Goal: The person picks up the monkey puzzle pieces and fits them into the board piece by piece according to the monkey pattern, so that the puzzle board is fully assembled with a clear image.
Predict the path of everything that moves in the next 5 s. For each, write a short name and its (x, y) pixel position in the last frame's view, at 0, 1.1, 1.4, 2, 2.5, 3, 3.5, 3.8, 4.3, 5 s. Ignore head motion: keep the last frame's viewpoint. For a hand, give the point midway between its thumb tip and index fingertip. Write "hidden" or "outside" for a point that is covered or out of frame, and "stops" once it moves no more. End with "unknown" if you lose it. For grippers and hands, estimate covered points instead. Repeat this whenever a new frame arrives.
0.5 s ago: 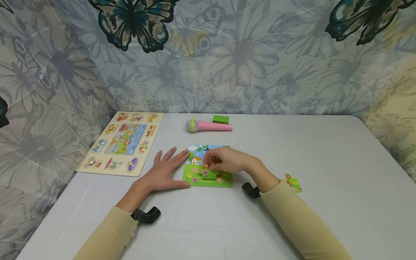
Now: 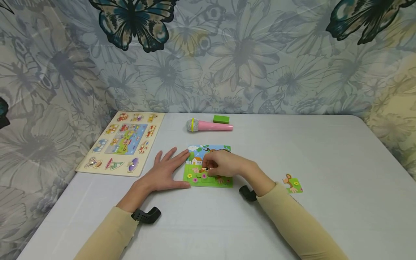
right hand: (212, 172) (210, 179) (210, 177) (224, 165) (252, 161) (275, 166) (290, 175) (294, 180) (296, 184) (302, 180)

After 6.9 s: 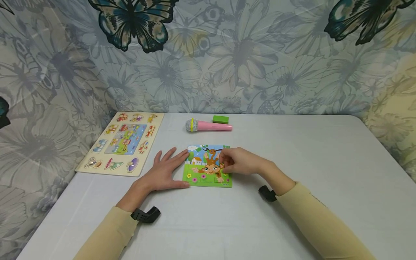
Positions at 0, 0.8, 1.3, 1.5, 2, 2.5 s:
right hand: (228, 169) (226, 176) stops

